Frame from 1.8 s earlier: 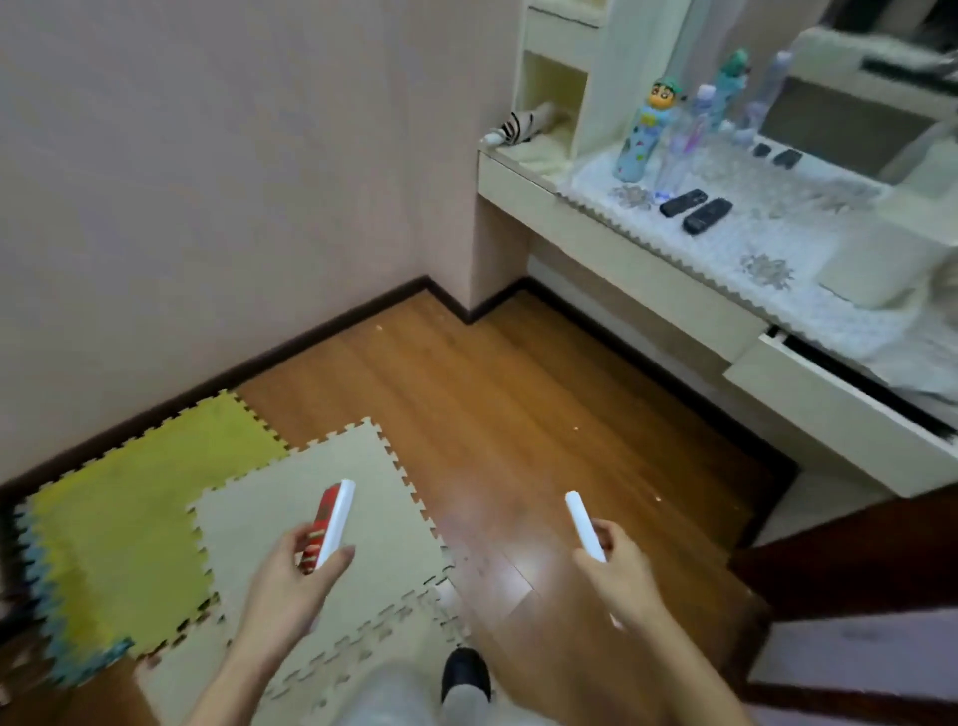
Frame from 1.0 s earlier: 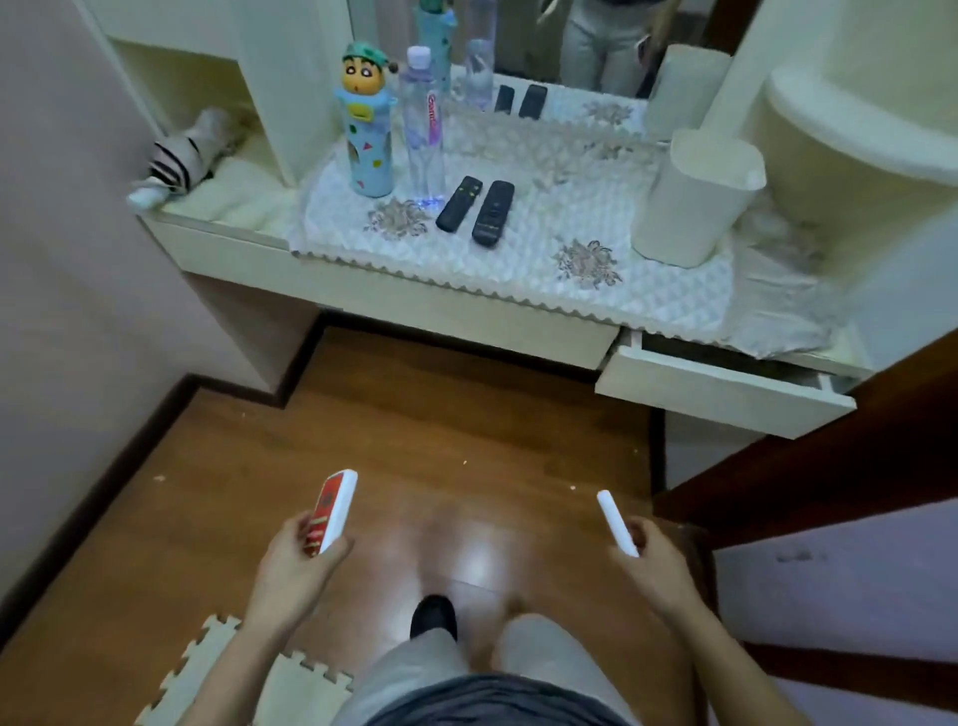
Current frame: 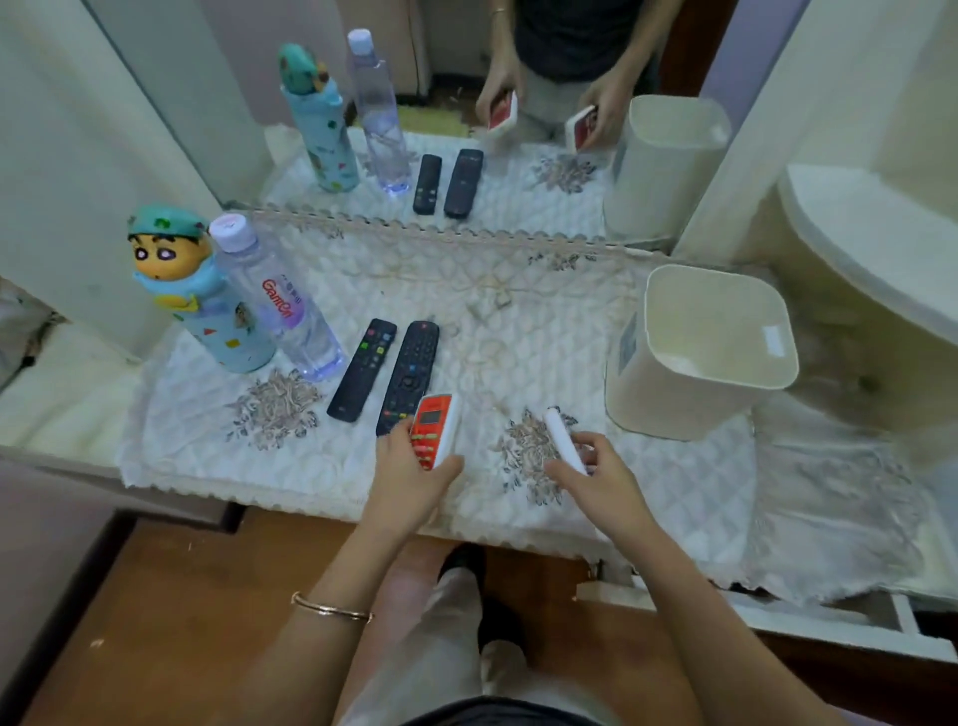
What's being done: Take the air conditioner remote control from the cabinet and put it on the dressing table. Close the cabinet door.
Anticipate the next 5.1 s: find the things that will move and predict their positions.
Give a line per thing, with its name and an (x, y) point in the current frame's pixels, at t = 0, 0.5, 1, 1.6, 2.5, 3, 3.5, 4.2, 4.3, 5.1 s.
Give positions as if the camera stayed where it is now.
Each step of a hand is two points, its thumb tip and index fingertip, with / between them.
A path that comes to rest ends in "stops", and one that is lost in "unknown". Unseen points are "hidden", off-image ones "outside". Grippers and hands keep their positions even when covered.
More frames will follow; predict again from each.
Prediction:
red and white remote control: (433, 442) (465, 360) (454, 360) (453, 365) (482, 488) hidden hidden hidden hidden hidden
red and white remote control: (569, 452) (530, 358) (514, 364) (514, 365) (561, 466) hidden hidden hidden hidden hidden
left hand: (466, 459)/(426, 428) (488, 383)/(457, 341) (482, 385)/(462, 345) (477, 384)/(464, 354) outside unknown
right hand: (548, 457)/(564, 431) (510, 389)/(551, 363) (503, 397)/(549, 376) (502, 397)/(549, 380) outside outside unknown

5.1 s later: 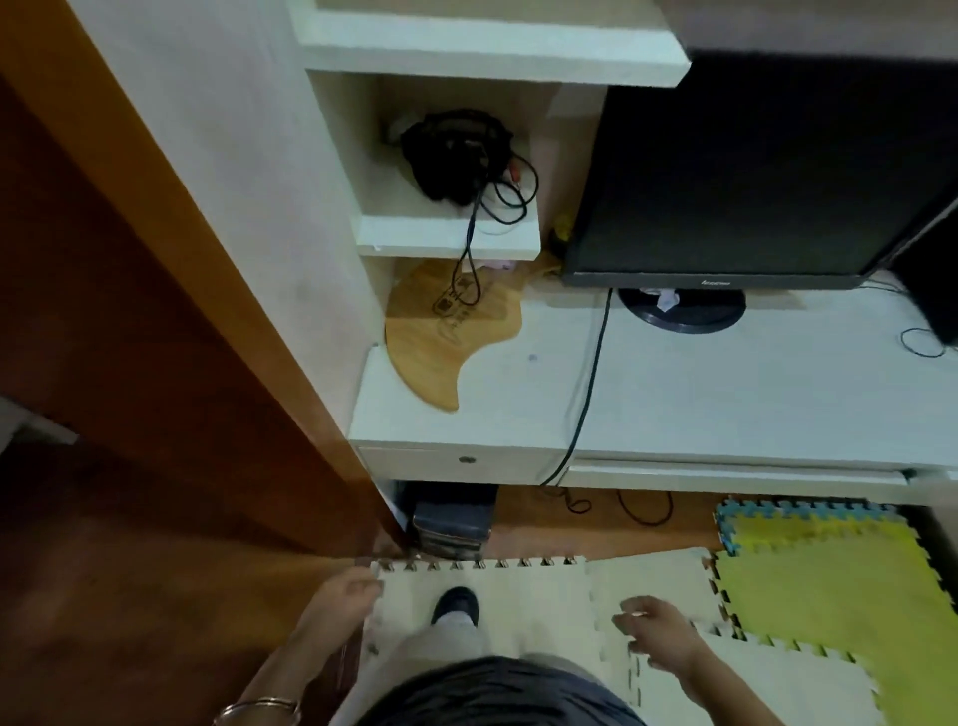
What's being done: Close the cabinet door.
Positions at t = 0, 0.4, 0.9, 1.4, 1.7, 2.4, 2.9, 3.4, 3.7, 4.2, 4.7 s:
left hand: (384, 579)/(392, 584) (419, 251)/(424, 221) unknown
right hand: (614, 621)/(617, 617) (579, 236)/(582, 190) unknown

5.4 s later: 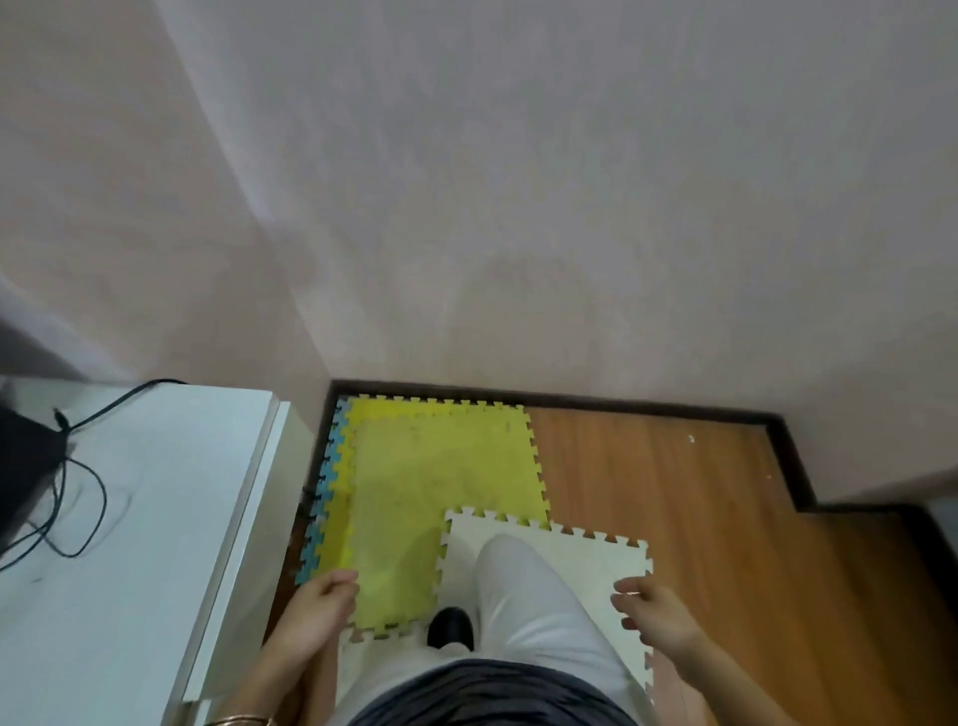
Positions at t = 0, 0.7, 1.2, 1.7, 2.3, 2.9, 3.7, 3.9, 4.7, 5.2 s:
left hand: (352, 584)/(361, 580) (357, 475)/(362, 481) (344, 524)/(351, 523) (334, 492)/(341, 490) (222, 422)/(209, 414) unknown
right hand: (616, 598)/(613, 593) (538, 356)/(535, 360) (450, 331)/(449, 334) (405, 298)/(406, 296) (197, 238)/(179, 234) unknown

